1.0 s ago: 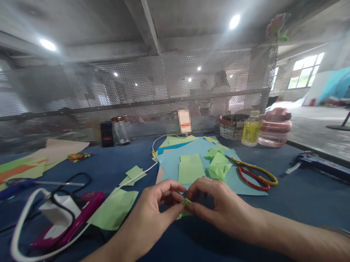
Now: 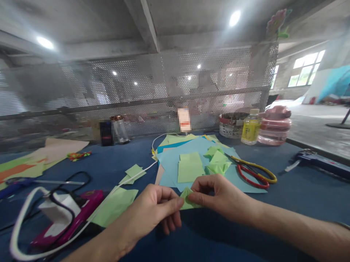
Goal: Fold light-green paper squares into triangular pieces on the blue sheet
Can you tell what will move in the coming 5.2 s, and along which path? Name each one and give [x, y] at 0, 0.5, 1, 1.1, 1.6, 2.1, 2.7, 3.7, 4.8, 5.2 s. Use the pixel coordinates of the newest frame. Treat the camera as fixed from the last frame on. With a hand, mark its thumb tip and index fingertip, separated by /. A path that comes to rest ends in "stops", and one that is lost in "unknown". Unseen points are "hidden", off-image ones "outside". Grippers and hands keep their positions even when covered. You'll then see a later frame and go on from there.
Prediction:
folded light-green paper triangle: [188, 199] [188, 198] [189, 200] [188, 198] [186, 198] [185, 196] [185, 192] [188, 210] [188, 216] [187, 217]
left hand: [193, 198]/[181, 217] [192, 198]/[179, 217] [192, 201]/[183, 217] [189, 200]/[180, 218] [183, 201]/[177, 219] [181, 195]/[175, 214] [179, 193]/[172, 213] [186, 210]/[184, 199] [181, 209]/[183, 215] [177, 210]/[181, 217]
right hand: [187, 197]/[196, 204] [188, 195]/[198, 202] [188, 196]/[194, 203] [187, 200]/[193, 205] [189, 205]/[196, 209] [194, 200]/[194, 204] [195, 196]/[198, 201] [192, 204]/[190, 199] [203, 210]/[192, 210] [202, 211]/[192, 213]

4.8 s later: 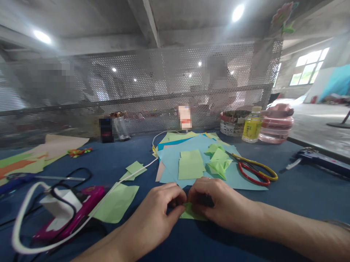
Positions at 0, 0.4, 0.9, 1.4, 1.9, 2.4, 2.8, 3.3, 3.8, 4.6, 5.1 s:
folded light-green paper triangle: [189, 212] [188, 213] [188, 212] [186, 211] [187, 209] [188, 210] [193, 212] [190, 210] [192, 212] [190, 214] [217, 161]
left hand: [182, 206]/[184, 211] [178, 207]/[182, 213] [177, 207]/[178, 219] [177, 210]/[178, 225] [174, 211]/[180, 225] [173, 214]/[177, 229] [179, 214]/[183, 232] [184, 219]/[183, 234] [179, 220]/[189, 225] [167, 192]/[181, 200] [169, 192]/[181, 200]
right hand: [204, 207]/[193, 207] [203, 208]/[193, 209] [195, 208]/[195, 216] [197, 208]/[200, 216] [203, 211]/[202, 221] [201, 212]/[207, 222] [202, 212]/[208, 224] [203, 212]/[209, 224] [197, 198]/[196, 203] [200, 206]/[194, 198] [225, 159]/[218, 154]

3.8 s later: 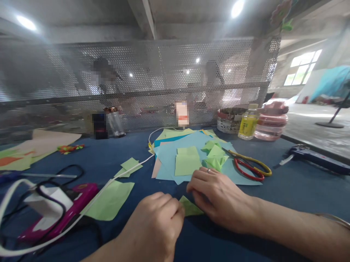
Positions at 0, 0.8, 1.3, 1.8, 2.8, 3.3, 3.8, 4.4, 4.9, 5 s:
folded light-green paper triangle: [189, 207] [187, 210] [214, 157] hidden hidden hidden hidden [222, 158] stops
light-green paper square: [188, 163] [188, 163] [188, 163] [186, 162] [187, 158] [180, 179] [181, 169] [185, 174] [183, 178] [183, 178]
left hand: [176, 216]/[186, 221] [164, 188]/[178, 196] [165, 188]/[178, 195] [167, 189]/[180, 197] [168, 186]/[180, 192] [176, 191]/[169, 167] [178, 184]/[181, 176] [184, 180]/[182, 184] [179, 176]/[170, 168] [179, 177]/[171, 167]
right hand: [194, 194]/[193, 198] [197, 202]/[191, 194] [222, 155]/[215, 150] [208, 167]/[190, 160] [202, 165]/[191, 166] [196, 180]/[191, 185] [194, 181]/[187, 164] [192, 178]/[200, 182] [192, 178]/[194, 162] [192, 179]/[190, 162]

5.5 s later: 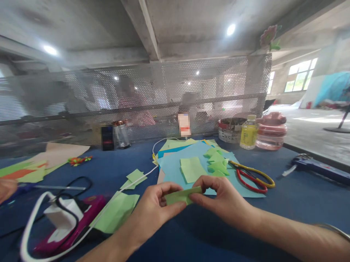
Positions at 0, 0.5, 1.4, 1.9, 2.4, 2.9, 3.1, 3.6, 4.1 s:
light-green paper square: [183, 196] [183, 200] [177, 194] [180, 198] [187, 185] [187, 188] [185, 197] [184, 209] [184, 212]
left hand: [188, 203]/[184, 197] [188, 208]/[176, 216] [182, 200]/[176, 209] [187, 207]/[179, 215] [182, 195]/[174, 206] [175, 180]/[175, 185] [181, 189]/[179, 189] [185, 204]/[183, 189] [178, 204]/[177, 186]
right hand: [193, 195]/[195, 200] [191, 206]/[191, 202] [195, 192]/[192, 182] [189, 204]/[185, 182] [195, 190]/[192, 174] [197, 190]/[191, 174] [196, 198]/[187, 180] [196, 208]/[178, 196] [199, 205]/[194, 218]

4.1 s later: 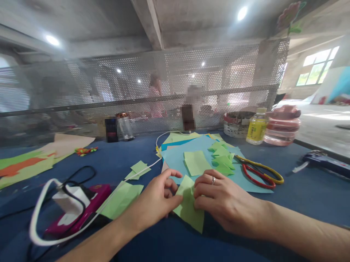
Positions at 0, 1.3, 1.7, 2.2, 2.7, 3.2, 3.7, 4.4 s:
light-green paper square: [189, 204] [193, 192] [195, 211] [184, 187] [186, 186] [181, 190] [173, 188] [168, 184]
scissors with red and yellow handles: [257, 171] [257, 171] [257, 171] [257, 171] [257, 171] [257, 171] [258, 171] [233, 173]
left hand: [183, 196]/[182, 179] [186, 192]/[192, 192] [199, 207]/[200, 188] [189, 185]/[184, 188] [184, 174]/[182, 167] [191, 185]/[187, 189] [185, 180]/[185, 183] [181, 171]/[181, 177]
right hand: [206, 199]/[200, 210] [201, 191]/[198, 188] [200, 198]/[199, 207] [196, 185]/[207, 192] [198, 182]/[207, 190] [207, 164]/[207, 169] [264, 173]/[257, 169] [219, 172]/[218, 164]

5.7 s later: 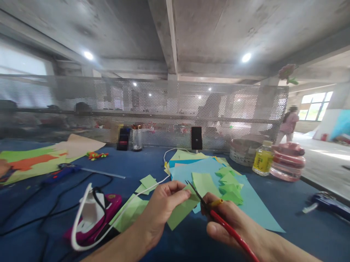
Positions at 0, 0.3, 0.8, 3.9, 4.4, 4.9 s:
light-green paper square: [183, 207] [183, 207] [185, 208] hidden hidden [193, 204]
scissors with red and yellow handles: [215, 213] [216, 214] [217, 214] [274, 196] stops
right hand: [206, 225]/[208, 222] [207, 224]/[213, 228] [206, 220]/[216, 229] unknown

